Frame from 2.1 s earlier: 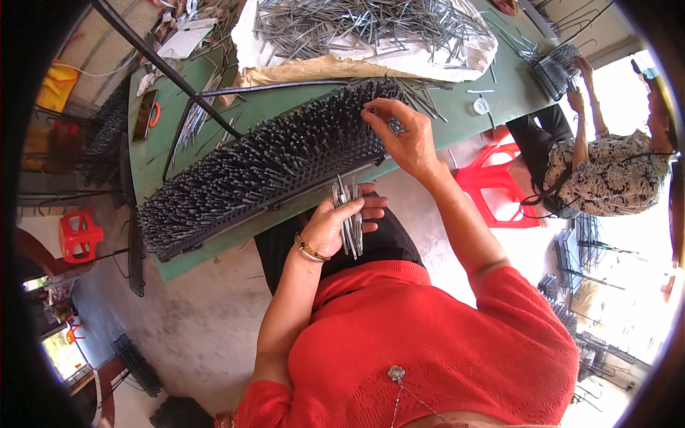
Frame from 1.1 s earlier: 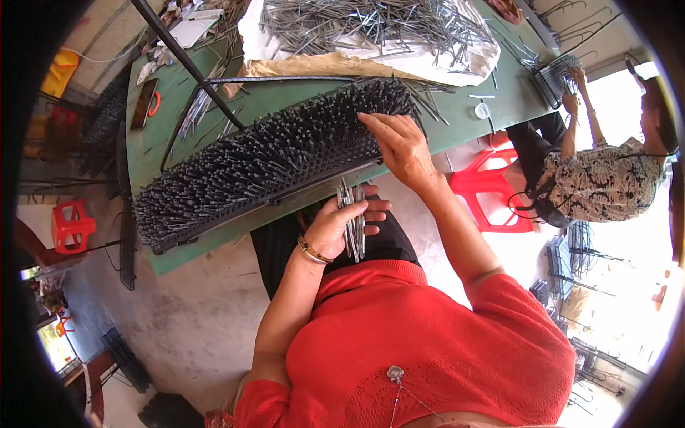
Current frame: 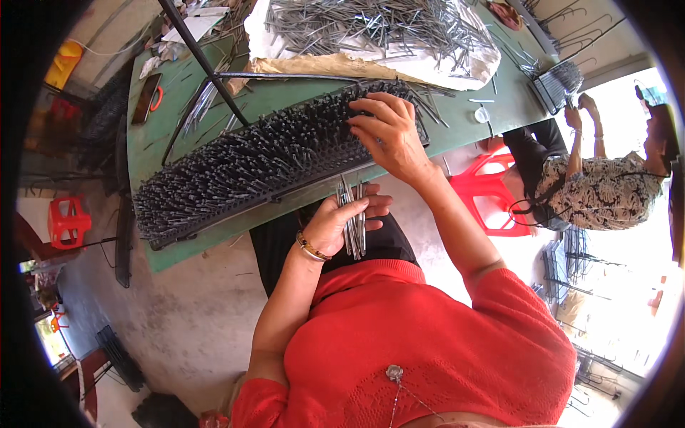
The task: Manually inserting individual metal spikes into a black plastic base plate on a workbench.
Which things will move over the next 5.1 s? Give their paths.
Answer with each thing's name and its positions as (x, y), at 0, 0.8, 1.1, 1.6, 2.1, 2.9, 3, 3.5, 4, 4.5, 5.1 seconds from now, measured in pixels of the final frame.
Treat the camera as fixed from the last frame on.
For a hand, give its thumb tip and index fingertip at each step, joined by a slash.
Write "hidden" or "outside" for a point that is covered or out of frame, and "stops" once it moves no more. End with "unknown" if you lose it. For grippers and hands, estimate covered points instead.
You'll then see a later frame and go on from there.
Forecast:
small bundle of metal spikes: (352, 217) (347, 217) (348, 217) (361, 215) (370, 206) (359, 214) (359, 214) (364, 216) (376, 216) (376, 208) (355, 199)
left hand: (365, 199)/(377, 188) (360, 200)/(373, 193) (360, 201)/(373, 193) (375, 201)/(388, 192) (382, 187)/(392, 180) (366, 197)/(379, 192) (367, 198)/(381, 191) (378, 201)/(389, 195) (395, 205)/(408, 200) (388, 187)/(399, 180) (356, 169)/(369, 160)
right hand: (360, 132)/(354, 120) (357, 125)/(355, 117) (357, 131)/(355, 123) (366, 182)/(363, 184) (400, 107)/(401, 99) (391, 110)/(392, 100) (388, 112)/(390, 104) (382, 130)/(379, 113) (375, 169)/(371, 177) (404, 112)/(408, 100) (393, 205)/(376, 194)

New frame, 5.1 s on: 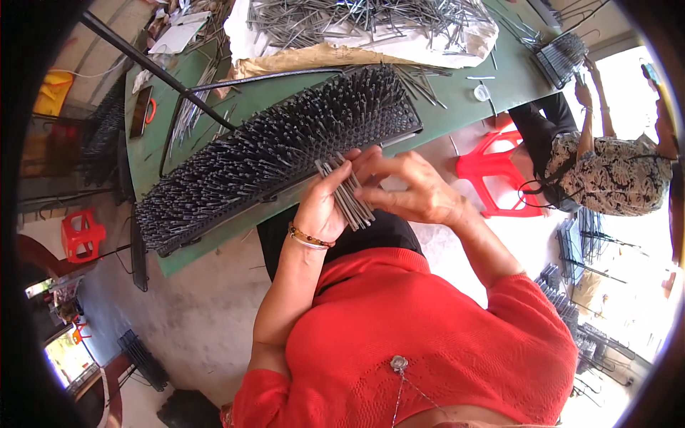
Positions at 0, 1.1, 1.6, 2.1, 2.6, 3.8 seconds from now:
small bundle of metal spikes: (346, 194) hidden (318, 220) (319, 219) (321, 226) (323, 229)
few metal spikes: hidden hidden (325, 156) (334, 142) (312, 133) hidden
right hand: (385, 198)/(363, 189) (322, 132)/(318, 117) (325, 149)/(322, 138) (330, 142)/(328, 131) (319, 134)/(314, 120) (314, 141)/(302, 116)

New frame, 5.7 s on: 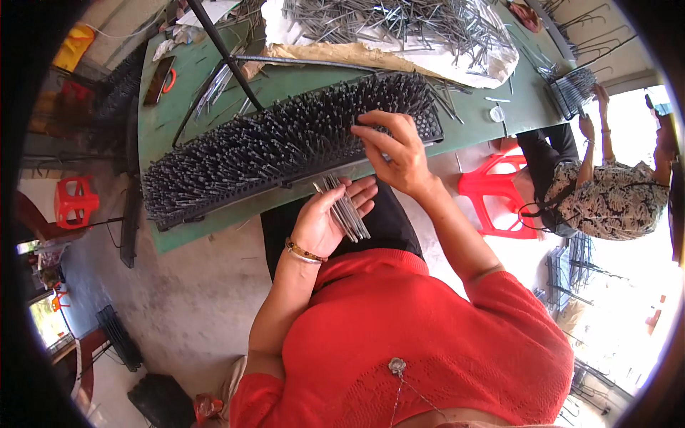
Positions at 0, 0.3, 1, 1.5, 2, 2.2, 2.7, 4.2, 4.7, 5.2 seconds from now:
small bundle of metal spikes: (342, 209) (348, 202) (351, 180) (342, 175) (342, 177) (343, 177) (345, 178) (351, 173) (355, 178) hidden
few metal spikes: hidden hidden (364, 174) (368, 174) (376, 115) (368, 123) hidden hidden hidden hidden
few metal spikes: hidden hidden hidden hidden hidden hidden hidden (402, 127) (396, 111) (385, 117)
left hand: (341, 186)/(352, 180) (343, 180)/(355, 177) (362, 198)/(372, 201) (355, 190)/(368, 189) (350, 192)/(362, 193) (352, 193)/(363, 194) (353, 193)/(364, 194) (361, 186)/(376, 185) (364, 193)/(378, 193) unknown
right hand: (362, 148)/(356, 133) (372, 229)/(352, 221) (365, 172)/(363, 167) (373, 162)/(370, 157) (379, 118)/(379, 105) (375, 125)/(375, 111) (371, 131)/(364, 114) (407, 123)/(404, 115) (399, 114)/(401, 103) (392, 121)/(393, 109)

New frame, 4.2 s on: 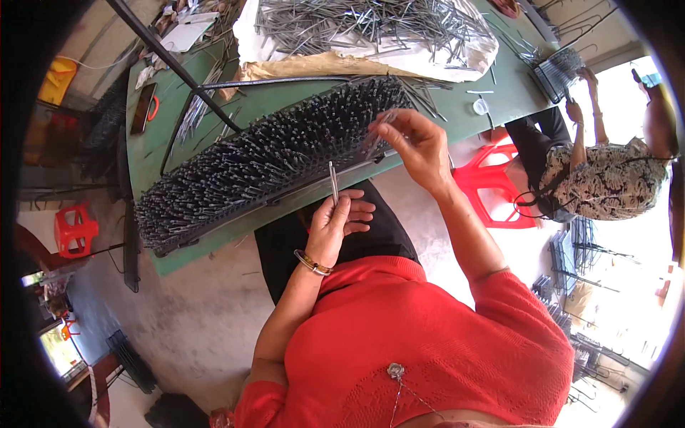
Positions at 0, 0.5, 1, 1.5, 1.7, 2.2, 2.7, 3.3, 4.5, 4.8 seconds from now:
small bundle of metal spikes: (334, 185) (339, 189) hidden hidden hidden (349, 181) (353, 177) (392, 110) hidden hidden
few metal spikes: (378, 134) (371, 118) (360, 125) hidden hidden hidden hidden hidden hidden hidden
right hand: (382, 130)/(379, 121) (375, 121)/(375, 110) (368, 129)/(368, 116) (368, 134)/(360, 110) (369, 135)/(361, 115) (373, 130)/(367, 111) (362, 165)/(359, 152) (392, 117)/(391, 102) (388, 136)/(378, 112) (388, 135)/(375, 112)

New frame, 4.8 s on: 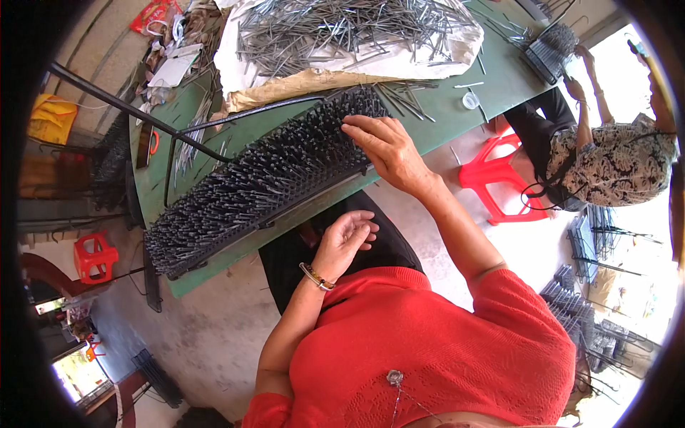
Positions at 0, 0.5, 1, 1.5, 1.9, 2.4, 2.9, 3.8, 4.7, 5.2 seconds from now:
large bundle of metal spikes: hidden hidden hidden hidden hidden hidden hidden hidden (307, 53) (299, 32)
right hand: (366, 148)/(348, 128) (386, 123)/(381, 109) (413, 116)/(415, 108) (414, 122)/(415, 115) (412, 125)/(415, 115) (413, 125)/(414, 117) (414, 128)/(415, 120) (412, 124)/(413, 117) stops

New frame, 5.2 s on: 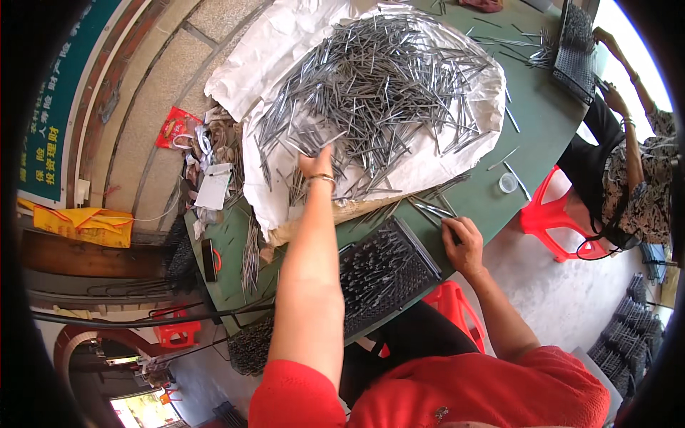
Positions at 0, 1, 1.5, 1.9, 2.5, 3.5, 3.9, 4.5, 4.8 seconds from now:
large bundle of metal spikes: (314, 142) (299, 133) (331, 151) (299, 148) (334, 223) (274, 247) (306, 280) (367, 345) (385, 348)
left hand: (330, 143)/(316, 139) (298, 117)/(299, 118) (334, 134)/(331, 135) (305, 129)/(303, 130) (339, 196)/(334, 179) (263, 227)/(269, 222) (313, 276)/(314, 271) (385, 353)/(383, 337) (399, 360)/(404, 342)
right hand: (447, 227)/(447, 222) (446, 227)/(447, 220) (374, 124)/(360, 126) (363, 121)/(375, 110) (309, 230)/(297, 183) (365, 183)/(340, 189) (357, 260)/(333, 263) (368, 333)/(375, 330) (388, 317)/(390, 317)

